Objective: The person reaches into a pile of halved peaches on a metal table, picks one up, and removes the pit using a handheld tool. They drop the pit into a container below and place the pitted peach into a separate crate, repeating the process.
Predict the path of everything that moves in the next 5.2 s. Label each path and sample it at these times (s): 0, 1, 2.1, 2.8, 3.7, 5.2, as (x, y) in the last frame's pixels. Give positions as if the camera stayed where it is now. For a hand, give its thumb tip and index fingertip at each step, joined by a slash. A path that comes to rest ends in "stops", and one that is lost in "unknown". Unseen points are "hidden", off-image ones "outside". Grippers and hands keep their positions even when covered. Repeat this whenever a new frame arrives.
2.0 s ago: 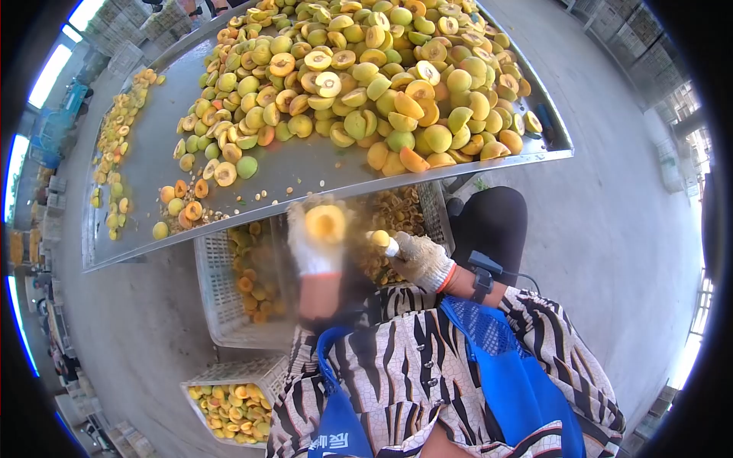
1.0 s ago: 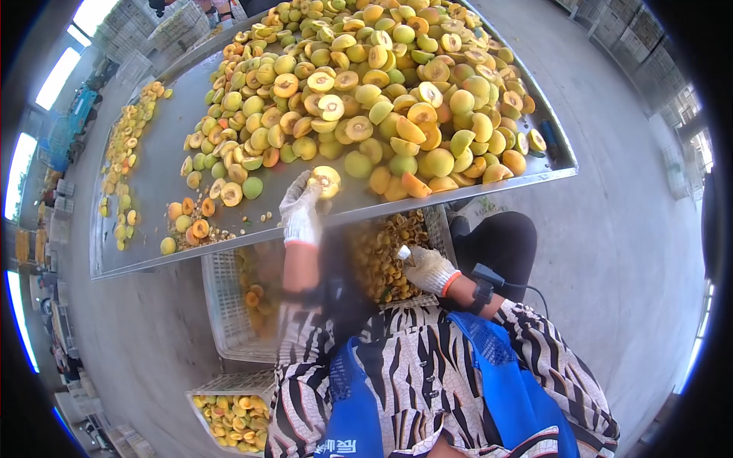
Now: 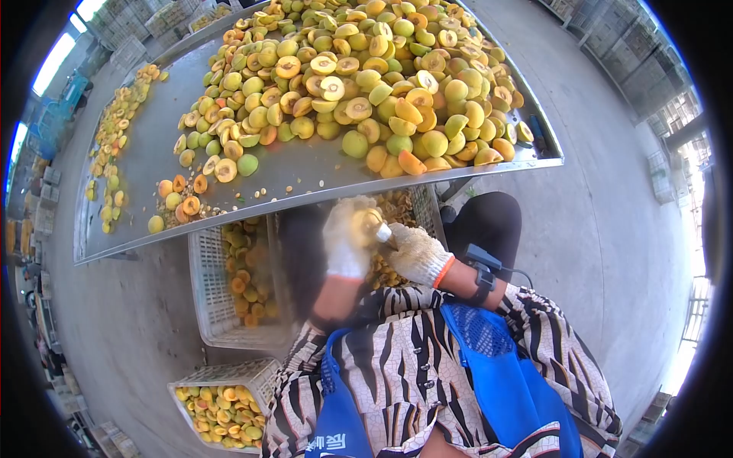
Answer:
metal pitting tool: (384, 234) (388, 242) (384, 257) (402, 235) (382, 226) (386, 256)
peach half: (366, 224) (379, 224) (351, 221) hidden hidden hidden
peach half: (355, 144) (355, 144) (355, 144) (360, 132) (362, 213) (378, 241)
left hand: (349, 202)/(362, 202) (359, 197)/(379, 206) (325, 198)/(348, 196) (365, 136)/(343, 127) (339, 195)/(356, 184) (372, 215)/(385, 222)
right hand: (393, 249)/(385, 241) (383, 266)/(378, 264) (386, 269)/(390, 259) (399, 250)/(404, 244) (374, 242)/(385, 233) (382, 284)/(387, 284)

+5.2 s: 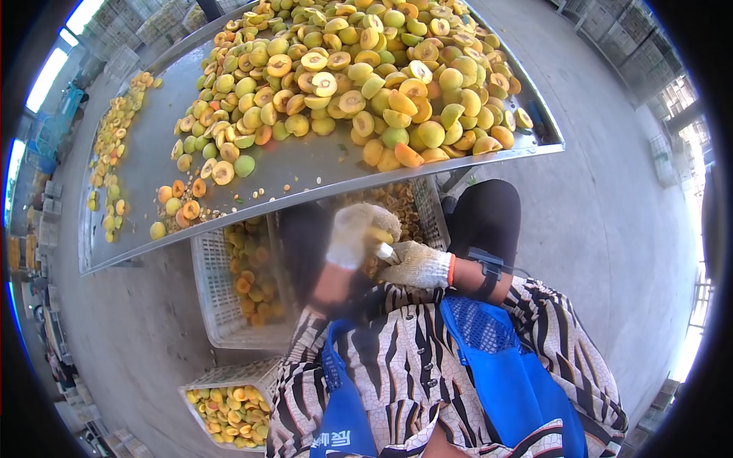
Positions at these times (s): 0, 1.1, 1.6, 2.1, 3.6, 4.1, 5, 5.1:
metal pitting tool: (386, 252) (385, 239) (404, 225) (373, 229) (389, 257) (391, 213) (394, 223) (400, 210)
peach half: hidden hidden (349, 152) (349, 221) (377, 241) hidden hidden hidden
peach half: hidden hidden hidden (318, 171) (318, 171) (318, 171) (363, 205) (359, 212)
left hand: (370, 210)/(384, 217) (336, 163)/(315, 152) (330, 146)/(338, 139) (321, 193)/(345, 193) (386, 231)/(393, 230) (249, 210)/(231, 200) (354, 193)/(365, 186) (347, 194)/(359, 188)
right hand: (382, 280)/(388, 279) (394, 247)/(397, 247) (399, 235)/(406, 231) (377, 248)/(384, 238) (391, 260)/(404, 276) (383, 236)/(388, 235) (392, 238)/(390, 243) (387, 229)/(389, 232)

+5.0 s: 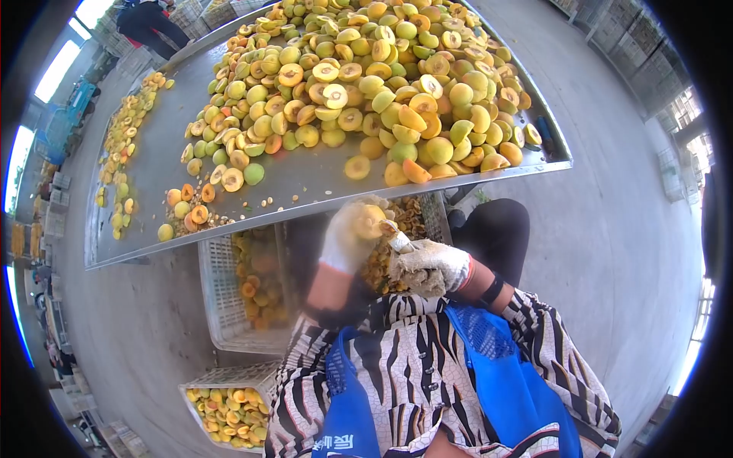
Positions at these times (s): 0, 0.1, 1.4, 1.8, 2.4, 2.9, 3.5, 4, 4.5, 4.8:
metal pitting tool: (399, 240) (406, 228) (386, 251) (383, 257) (397, 240) (403, 240) (402, 224) (384, 233) (388, 245) (391, 251)
peach half: (370, 221) (365, 227) (374, 233) (376, 239) (281, 235) hidden hidden hidden hidden hidden
peach half: (357, 167) (357, 167) (357, 167) (357, 167) (357, 167) (365, 159) (350, 204) (364, 224) (379, 227) (379, 235)
left hand: (361, 209)/(372, 202) (355, 209)/(367, 204) (353, 206)/(373, 210) (355, 207)/(379, 216) (257, 217)/(265, 210) (377, 170)/(354, 152) (333, 189)/(348, 183) (341, 202)/(362, 197) (357, 209)/(371, 208) (366, 211)/(385, 217)
right hand: (396, 256)/(394, 260) (392, 245)/(394, 248) (386, 269)/(380, 262) (383, 282)/(384, 285) (403, 252)/(405, 244) (406, 254)/(412, 253) (394, 239)/(409, 232) (385, 249)/(393, 239) (384, 261)/(385, 251) (390, 266)/(394, 255)

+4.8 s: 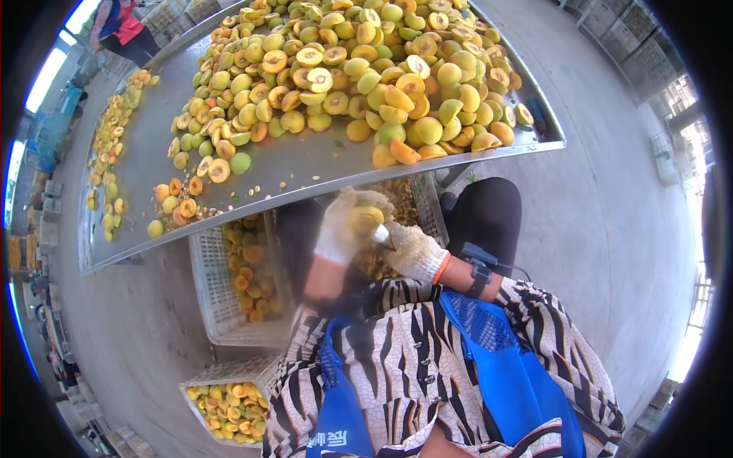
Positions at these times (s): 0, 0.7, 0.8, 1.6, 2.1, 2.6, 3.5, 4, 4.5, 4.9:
metal pitting tool: (381, 235) (383, 245) (390, 249) (404, 225) (420, 200) (365, 212) (380, 239) (393, 243) (397, 216) (406, 216)
peach half: (368, 218) (378, 230) (373, 225) hidden hidden hidden hidden hidden hidden hidden
peach half: (359, 129) (359, 129) (359, 129) (359, 129) (341, 145) (343, 201) (363, 218) (351, 227) hidden hidden
left hand: (353, 193)/(374, 200) (362, 198)/(382, 204) (364, 202)/(375, 203) (355, 144)/(338, 124) (337, 130)/(340, 125) (312, 175)/(340, 177) (342, 190)/(370, 201) (332, 194)/(355, 201) (288, 167)/(272, 157) (345, 143)/(326, 126)
right hand: (380, 250)/(385, 239) (384, 272)/(388, 275) (390, 275)/(393, 276) (400, 241)/(400, 236) (414, 217)/(418, 190) (370, 229)/(373, 220) (376, 264)/(378, 268) (405, 251)/(397, 267) (396, 234)/(401, 227) (403, 231)/(409, 227)

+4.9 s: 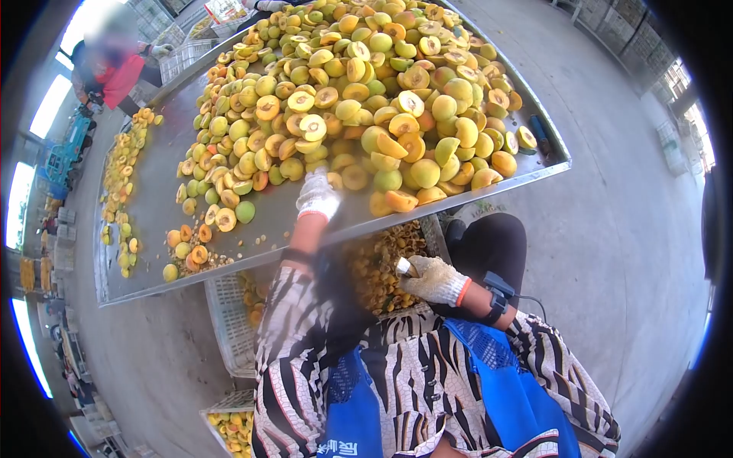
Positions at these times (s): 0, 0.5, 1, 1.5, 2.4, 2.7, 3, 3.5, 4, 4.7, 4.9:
metal pitting tool: (404, 267) (389, 265) (375, 278) (382, 280) (380, 283) (375, 287) (381, 290) (385, 294) (386, 278) (399, 261) (398, 265)
peach half: (332, 181) (342, 244) (357, 266) (369, 264) (369, 264) (364, 264) (368, 275) (371, 274) (304, 277) hidden hidden
left hand: (344, 191)/(324, 174) (330, 237)/(339, 223) (336, 247)/(349, 240) (349, 248)/(360, 246) (352, 243)/(371, 248) (347, 246)/(366, 251) (362, 254)/(372, 265) (367, 263)/(372, 258) (284, 259)/(301, 257) (358, 164)/(349, 150) (336, 169)/(332, 168)
right hand: (401, 283)/(409, 276) (379, 282)/(391, 271) (377, 295)/(383, 280) (381, 294)/(386, 286) (384, 303)/(379, 298) (372, 309)/(368, 304) (386, 313)/(390, 319) (385, 317)/(392, 323) (379, 307)/(380, 297) (390, 280)/(396, 275) (391, 285)/(397, 280)

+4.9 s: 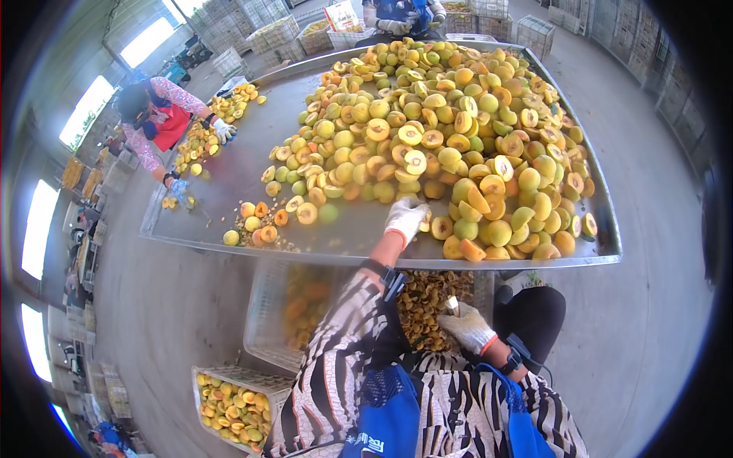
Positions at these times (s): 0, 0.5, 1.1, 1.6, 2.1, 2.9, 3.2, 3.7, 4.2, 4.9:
metal pitting tool: (452, 305) (430, 298) (433, 307) (443, 308) (445, 311) (448, 322) (449, 318) (450, 321) (444, 313) (431, 320)
peach half: (424, 218) (407, 274) (422, 294) (436, 295) (436, 297) (443, 309) (441, 306) (444, 311) (436, 302) (429, 305)
left hand: (426, 205)/(422, 203) (389, 249)/(410, 252) (411, 265)/(431, 275) (428, 270)/(444, 282) (424, 266)/(445, 280) (437, 276)/(451, 298) (430, 272)/(450, 291) (443, 273)/(458, 293) (422, 279)/(444, 282) (421, 279)/(439, 293)
right hand: (441, 319)/(446, 317) (420, 312)/(433, 306) (434, 321)/(440, 315) (447, 324)/(452, 315) (447, 327)/(453, 318) (454, 338)/(454, 328) (455, 332)/(455, 322) (455, 333)/(451, 329) (435, 331)/(432, 329) (430, 335)/(426, 329)

